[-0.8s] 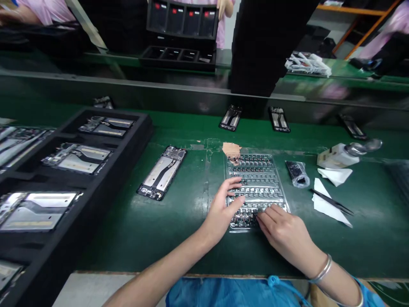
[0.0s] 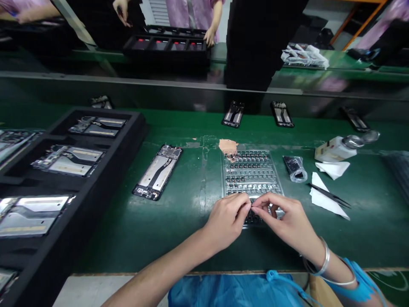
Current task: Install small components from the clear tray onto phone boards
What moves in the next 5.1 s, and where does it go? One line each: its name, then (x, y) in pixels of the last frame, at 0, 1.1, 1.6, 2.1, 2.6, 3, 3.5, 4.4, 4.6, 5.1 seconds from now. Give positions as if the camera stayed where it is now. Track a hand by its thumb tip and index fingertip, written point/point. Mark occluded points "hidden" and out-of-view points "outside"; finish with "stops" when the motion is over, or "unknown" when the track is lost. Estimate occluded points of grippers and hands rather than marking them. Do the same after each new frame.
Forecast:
open phone assembly with black flex cable: (233, 113) (233, 113) (233, 113) (233, 113) (233, 113) (233, 113) (257, 111) (243, 187) (252, 205) (261, 218)
white wiping cloth: (326, 197) (326, 197) (326, 197) (326, 197) (326, 197) (326, 197) (326, 197) (326, 197) (326, 197) (343, 203)
tiny black camera component: (251, 206) (253, 209) (253, 209) (255, 208) (254, 207) (251, 205) (244, 197) (224, 180) (232, 187) (239, 193)
left hand: (248, 205)/(248, 215) (251, 207)/(248, 220) (252, 206)/(250, 218) (253, 207)/(251, 218) (252, 208)/(250, 218) (250, 202)/(247, 214) (244, 194)/(241, 204) (223, 179)/(222, 184) (232, 185)/(227, 190) (240, 191)/(233, 196)
right hand: (254, 208)/(255, 212) (306, 183)/(305, 181) (300, 178)/(303, 179) (261, 213)/(259, 213) (258, 211)/(255, 205) (263, 145)/(267, 138) (253, 121)/(268, 117) (247, 211)/(246, 183) (315, 201)/(312, 196) (360, 200)/(354, 205)

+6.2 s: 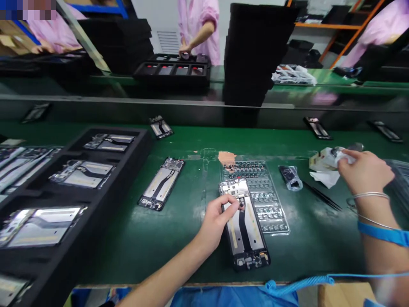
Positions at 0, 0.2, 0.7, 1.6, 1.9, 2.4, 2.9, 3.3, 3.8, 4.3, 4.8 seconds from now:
open phone assembly with black flex cable: (243, 223) (239, 223) (235, 222) (241, 221) (256, 234) (257, 242) (259, 241) (260, 235) (258, 242) (252, 242) (254, 218)
white wiping cloth: (343, 156) (341, 155) (249, 213) (314, 211) stops
tiny black camera component: (242, 205) (242, 206) (243, 208) (247, 210) (245, 207) (244, 207) (246, 207) (248, 204) (252, 216) (254, 219) hidden
left hand: (240, 203)/(239, 210) (240, 203)/(240, 212) (243, 206)/(243, 215) (245, 209)/(246, 218) (243, 207)/(246, 213) (238, 208)/(244, 208) (240, 215)/(247, 217) (240, 216)/(251, 210) (257, 226)/(254, 218) (254, 218)/(252, 224) (260, 235)/(251, 197)
right hand: (340, 156)/(338, 152) (343, 154)/(336, 144) (263, 220)/(247, 210) (290, 201)/(288, 190) (262, 204)/(256, 200) (259, 215)/(258, 214) (259, 215)/(261, 217) (261, 213)/(261, 214) (256, 212)/(261, 218) (253, 217)/(264, 223) (266, 202)/(270, 211)

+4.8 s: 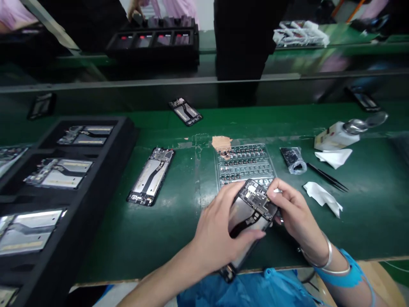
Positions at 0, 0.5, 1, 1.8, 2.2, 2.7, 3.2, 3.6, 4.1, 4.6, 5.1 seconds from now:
open phone assembly with black flex cable: (247, 222) (241, 236) (241, 223) (245, 121) (288, 106) stops
tiny black camera component: hidden hidden hidden hidden hidden (239, 173) (242, 195) (240, 197) (254, 211) (254, 217) (253, 217)
left hand: (259, 228)/(248, 187) (230, 216)/(276, 232) (226, 193)/(261, 201) (226, 186)/(220, 165) (228, 187)/(225, 170) (229, 189)/(234, 175) (237, 195)/(240, 205) (237, 196)/(238, 207) (249, 211)/(252, 218) (249, 219)/(250, 227) (252, 215)/(251, 225)
right hand: (266, 192)/(270, 200) (274, 202)/(271, 207) (270, 200)/(267, 183) (271, 126)/(271, 129) (278, 113)/(277, 112) (246, 177)/(245, 181) (244, 194)/(244, 200) (242, 199)/(244, 202) (271, 198)/(275, 201) (302, 178)/(301, 177) (299, 170)/(300, 172)

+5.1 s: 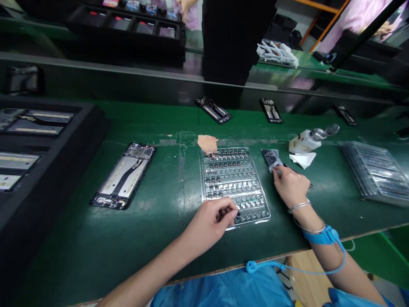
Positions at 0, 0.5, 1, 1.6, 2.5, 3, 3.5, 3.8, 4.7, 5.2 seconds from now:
open phone assembly with black flex cable: (213, 109) (213, 109) (213, 109) (213, 109) (232, 108) (224, 105) (243, 236) (247, 245) (246, 239) (242, 235)
tiny black camera component: (238, 213) (234, 206) (231, 203) (237, 204) (228, 198) (207, 176) (239, 213) (222, 191) (229, 195) (235, 198)
left hand: (237, 212)/(236, 222) (234, 204)/(231, 214) (232, 199)/(228, 209) (233, 207)/(236, 216) (228, 195)/(226, 205) (209, 176)/(209, 185) (239, 209)/(235, 216) (219, 193)/(223, 196) (223, 204)/(231, 204) (239, 210)/(235, 201)
right hand: (277, 170)/(277, 171) (240, 207)/(238, 208) (253, 199)/(245, 185) (255, 200)/(252, 184) (237, 119)/(244, 106) (234, 123)/(240, 107) (247, 189)/(241, 185) (247, 198)/(239, 190) (239, 202)/(238, 204) (238, 198)/(241, 199)

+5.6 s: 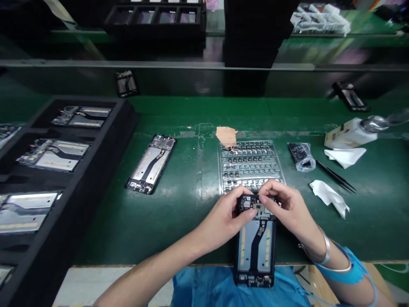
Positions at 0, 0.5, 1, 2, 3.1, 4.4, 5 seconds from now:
open phone assembly with black flex cable: (256, 240) (248, 248) (253, 211) (252, 219) (272, 101) stops
left hand: (259, 211)/(257, 203) (252, 203)/(247, 206) (261, 226)/(253, 179) (232, 189)/(268, 208) (231, 179)/(233, 165) (245, 190)/(242, 204) (246, 192)/(245, 204)
right hand: (259, 196)/(262, 202) (253, 201)/(260, 207) (270, 187)/(272, 193) (272, 197)/(270, 185) (261, 133)/(263, 133) (245, 193)/(251, 193) (268, 181)/(270, 182)

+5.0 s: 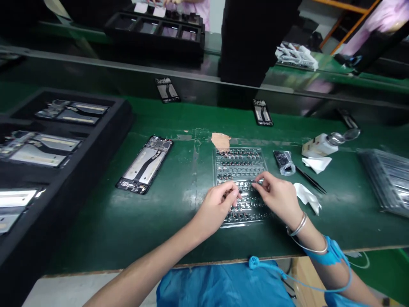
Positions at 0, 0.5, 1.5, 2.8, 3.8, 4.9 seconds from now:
open phone assembly with black flex cable: (167, 90) (167, 90) (167, 90) (167, 90) (167, 90) (212, 174)
tiny black camera component: (240, 193) (244, 194) (244, 195) (242, 189) (206, 161) (212, 168)
left hand: (240, 190)/(238, 201) (242, 194)/(243, 204) (243, 195)/(244, 204) (241, 187)/(242, 197) (203, 158)/(211, 169) (211, 164)/(214, 169)
right hand: (258, 183)/(259, 184) (288, 174)/(287, 168) (280, 180)/(279, 179) (255, 191)/(250, 180) (206, 100)/(218, 90) (254, 203)/(251, 177)

